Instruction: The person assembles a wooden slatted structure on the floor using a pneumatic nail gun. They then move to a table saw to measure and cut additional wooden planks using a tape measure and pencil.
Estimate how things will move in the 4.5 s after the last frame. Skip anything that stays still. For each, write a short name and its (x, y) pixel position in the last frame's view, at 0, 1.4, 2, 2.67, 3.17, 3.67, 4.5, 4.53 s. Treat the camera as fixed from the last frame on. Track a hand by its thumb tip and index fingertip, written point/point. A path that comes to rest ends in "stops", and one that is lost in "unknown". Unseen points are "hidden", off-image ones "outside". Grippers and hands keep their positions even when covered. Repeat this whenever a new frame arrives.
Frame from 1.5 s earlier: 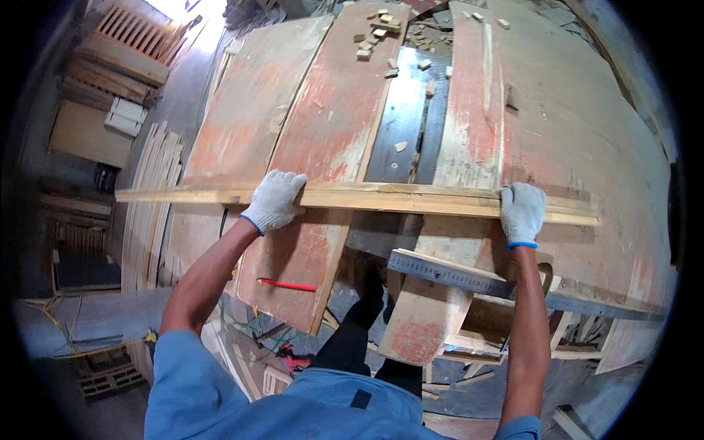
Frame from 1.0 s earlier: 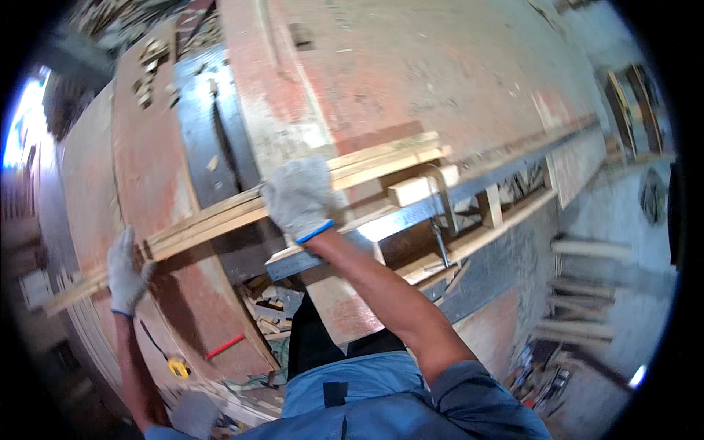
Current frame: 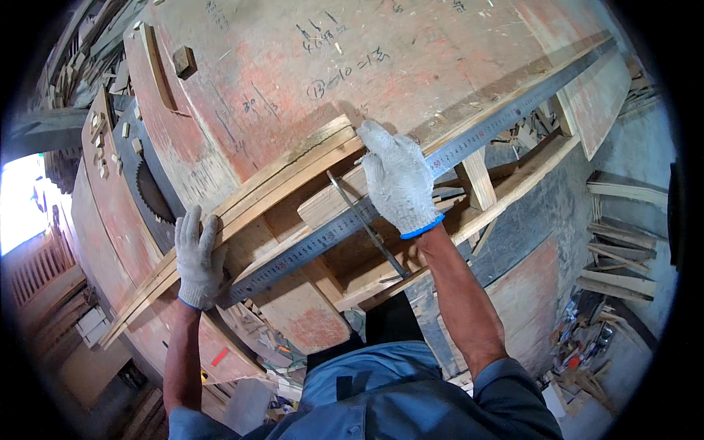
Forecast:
bundle of long wooden strips: (215, 228) (216, 225) (229, 186) (191, 231) (186, 242) (213, 213) stops
small wooden block: (185, 62) (185, 62) (185, 62) (185, 62) (199, 54) (432, 45) (425, 70) (425, 69)
left hand: (217, 248)/(213, 214) (217, 249)/(214, 219) (244, 193)/(232, 153) (265, 188)/(241, 151) (273, 189)/(249, 151) (265, 194)/(241, 152) stops
right hand: (370, 158)/(367, 133) (366, 141)/(357, 122) (405, 115)/(403, 94) (304, 80)/(320, 67) (184, 73)/(200, 45) (425, 44)/(423, 38) (418, 67)/(419, 71) (418, 67)/(420, 72)

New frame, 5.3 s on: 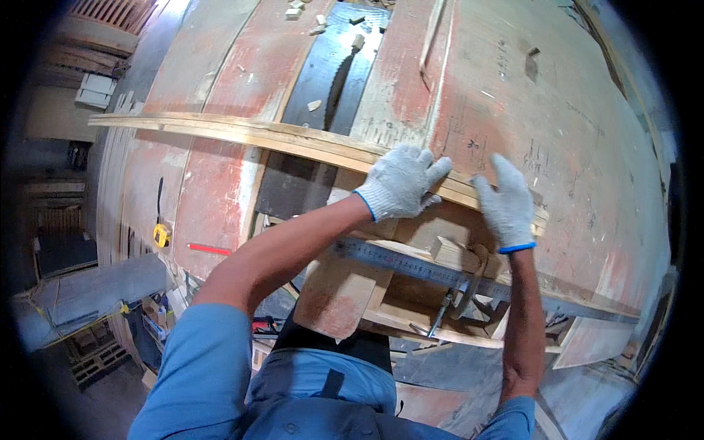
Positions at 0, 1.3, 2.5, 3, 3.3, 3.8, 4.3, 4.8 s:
bundle of long wooden strips: (319, 146) (303, 139) stops
yellow tape measure: (162, 234) (161, 232) (194, 230) (206, 233) (209, 235) (200, 248) (231, 292) (232, 347)
red carpenter pencil: (209, 249) (204, 253) (234, 250) (234, 262) (231, 269) (196, 258) (245, 292) (379, 324)
left hand: (435, 199)/(443, 165) (173, 240)/(164, 221) (190, 226)/(196, 211) (211, 238)/(212, 221) (215, 242)/(217, 224) (206, 244)/(216, 235) (235, 304)/(242, 286) (244, 338)/(245, 338)
right hand: (480, 176)/(496, 159) (222, 255)/(224, 252) (247, 258)/(270, 256) (240, 273)/(263, 262) (235, 280)/(245, 266) (195, 249)/(196, 245) (231, 297)/(248, 299) (356, 328)/(358, 331)

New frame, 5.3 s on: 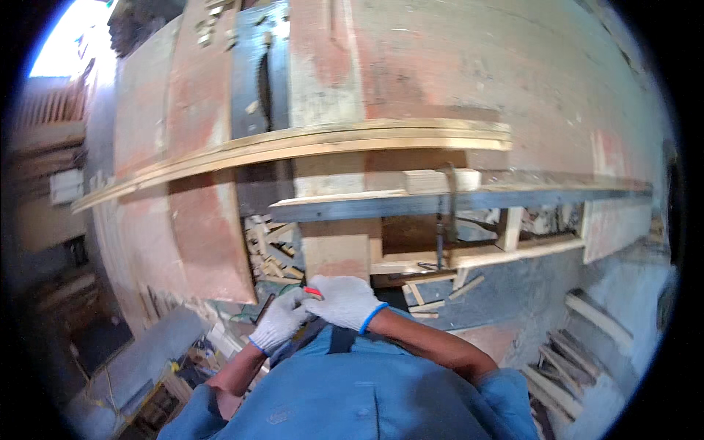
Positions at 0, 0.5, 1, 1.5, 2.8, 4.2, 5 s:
yellow tape measure: (297, 310) (304, 282) (224, 204) (217, 183) (196, 185) stops
red carpenter pencil: (313, 291) (416, 231) (528, 136) (526, 134) (358, 146) (279, 140) (282, 139)
left hand: (314, 306)/(317, 300) (310, 281)/(308, 283) (227, 193)/(223, 199) (231, 163)/(221, 171) (206, 169)/(197, 176) (205, 173)/(195, 178) (205, 175)/(197, 179)
right hand: (305, 301)/(321, 298) (395, 240)/(398, 240) (516, 133)/(515, 144) (518, 133)/(520, 146) (391, 108)/(363, 128) (265, 134)/(267, 138) (267, 135)/(269, 139)

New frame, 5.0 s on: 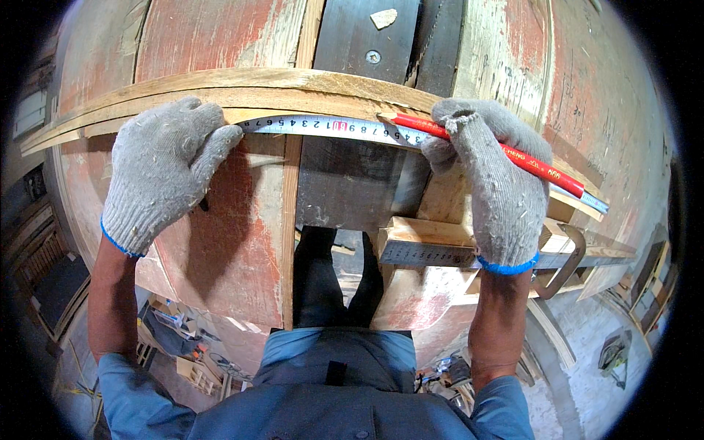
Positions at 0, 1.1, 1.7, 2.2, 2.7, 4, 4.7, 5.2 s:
yellow tape measure: (206, 148) (204, 145) (204, 143) (202, 144) (203, 141) (159, 148) stops
red carpenter pencil: (487, 146) (533, 193) (451, 286) (459, 267) (462, 265) (415, 97) (356, 98) (373, 96)
left hand: (223, 132)/(201, 137) (231, 129)/(205, 134) (229, 122)/(203, 127) (228, 125)/(202, 131) (231, 126)/(206, 130) (182, 120)/(167, 127) (182, 124)/(164, 130) (181, 128)/(165, 131)
right hand: (455, 116)/(433, 113) (532, 163)/(501, 153) (431, 265)/(416, 261) (445, 245)/(426, 239) (451, 241)/(433, 234) (379, 56)/(360, 61) (307, 71)/(303, 85) (330, 61)/(322, 82)

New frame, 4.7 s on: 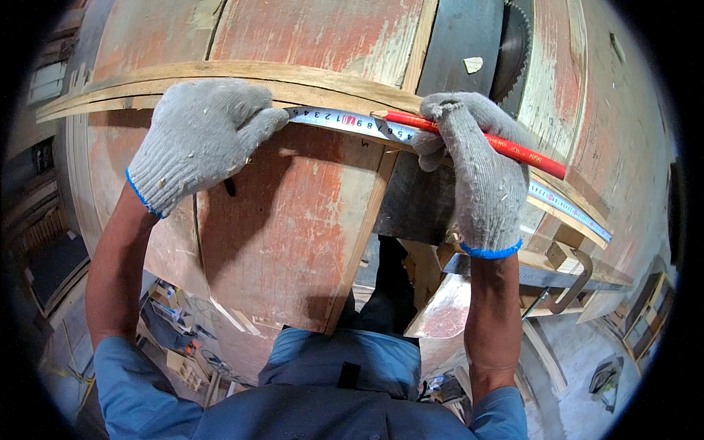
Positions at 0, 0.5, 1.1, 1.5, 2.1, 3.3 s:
yellow tape measure: (240, 132) (241, 130) (243, 129) (244, 129) (240, 131) (195, 260)
red carpenter pencil: (473, 137) (487, 137) (485, 140) (486, 140) (521, 190) (259, 312)
left hand: (274, 116)/(246, 118) (271, 120)/(246, 119) (272, 118)/(241, 121) (270, 119)/(243, 121) (277, 117)/(251, 119) (209, 235)/(200, 237)
right hand: (440, 105)/(423, 113) (458, 102)/(440, 115) (453, 103)/(436, 119) (455, 103)/(437, 116) (499, 142)/(469, 141) (292, 286)/(297, 300)

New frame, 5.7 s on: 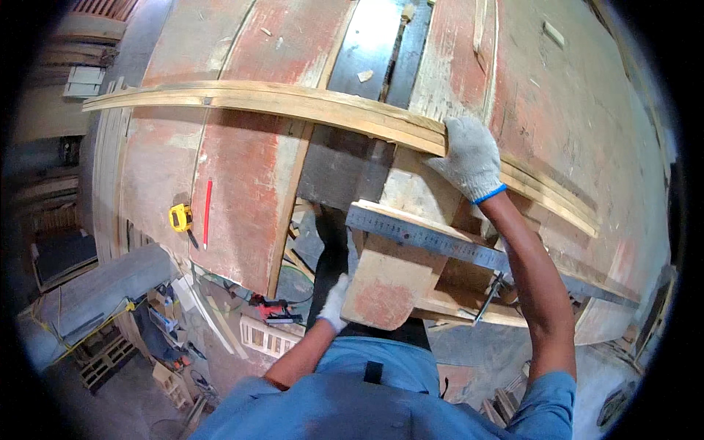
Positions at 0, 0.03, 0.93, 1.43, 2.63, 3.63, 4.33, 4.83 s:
bundle of long wooden strips: (341, 111) (341, 111) (340, 107) (347, 115) (352, 116) (346, 100) (348, 89) (352, 83)
left hand: (344, 275)/(364, 277) (347, 274)/(367, 275) (313, 286)/(316, 263) (298, 122)/(303, 84) (294, 115)/(296, 82) (302, 108)/(302, 74) (305, 96)/(304, 64) (310, 92)/(306, 60)
right hand: (429, 157)/(448, 128) (428, 157)/(447, 128) (434, 153)/(448, 117) (428, 158)/(447, 128) (419, 158)/(440, 131) (429, 146)/(445, 114) (434, 135)/(447, 103) (440, 128)/(450, 92)

